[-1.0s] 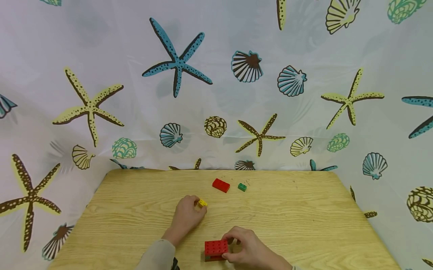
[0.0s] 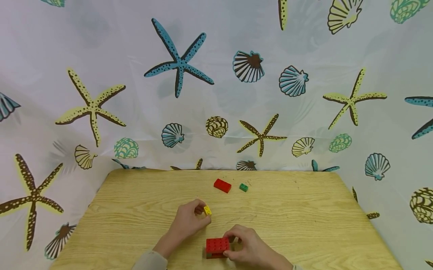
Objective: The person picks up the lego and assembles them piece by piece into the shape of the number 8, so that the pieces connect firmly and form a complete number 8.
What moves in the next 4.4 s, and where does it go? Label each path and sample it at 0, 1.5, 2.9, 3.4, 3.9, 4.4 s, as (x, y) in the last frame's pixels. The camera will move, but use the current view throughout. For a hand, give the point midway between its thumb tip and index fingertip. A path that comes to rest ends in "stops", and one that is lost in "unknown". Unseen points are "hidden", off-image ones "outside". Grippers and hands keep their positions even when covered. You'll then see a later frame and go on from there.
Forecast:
small yellow lego brick: (208, 211) (209, 232) (210, 236) stops
left hand: (199, 205) (200, 222) (201, 225) stops

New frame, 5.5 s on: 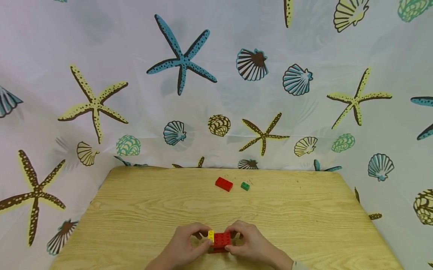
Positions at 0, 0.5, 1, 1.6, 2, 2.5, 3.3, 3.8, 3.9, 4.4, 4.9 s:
right hand: (213, 230) (213, 229) (218, 227) (230, 201) (233, 194) (234, 187) (232, 183) (231, 183) (231, 183) (228, 183) (227, 181)

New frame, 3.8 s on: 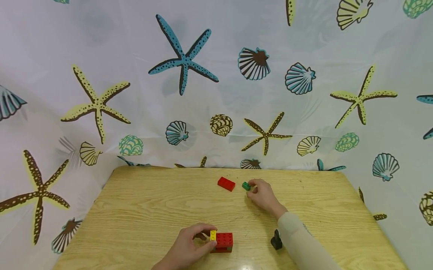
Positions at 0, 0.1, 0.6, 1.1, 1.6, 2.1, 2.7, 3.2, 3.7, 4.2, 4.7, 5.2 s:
small green lego brick: (246, 186) (246, 186) (245, 187) (244, 185) (244, 187) (244, 190) (242, 196) (237, 207) (234, 216) (232, 225) (230, 229) (231, 232)
right hand: (233, 183) (233, 183) (230, 183) (229, 181) (230, 182) (230, 185) (227, 190) (222, 200) (219, 208) (218, 217) (217, 220) (217, 222)

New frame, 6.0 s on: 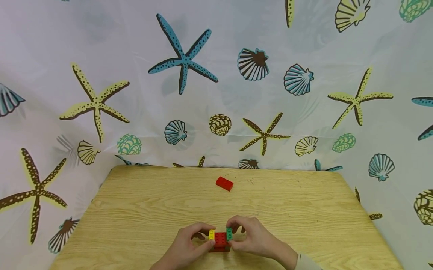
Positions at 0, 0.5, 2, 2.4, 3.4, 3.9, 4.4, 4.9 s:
left hand: (204, 223) (204, 224) (204, 224) (206, 222) (205, 202) (204, 192) (203, 186) (205, 181)

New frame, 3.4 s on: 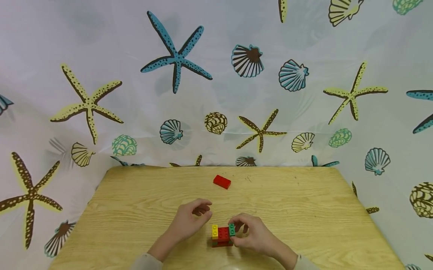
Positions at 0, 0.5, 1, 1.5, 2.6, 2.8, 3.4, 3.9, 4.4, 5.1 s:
wide red lego brick: (222, 181) (222, 181) (222, 181) (222, 181) (222, 182) (223, 184) (223, 186) (224, 188) (224, 192) (223, 200)
left hand: (202, 201) (201, 191) (201, 185) (203, 180) (206, 177) (207, 178) (209, 180) (209, 183) (208, 186) (208, 194)

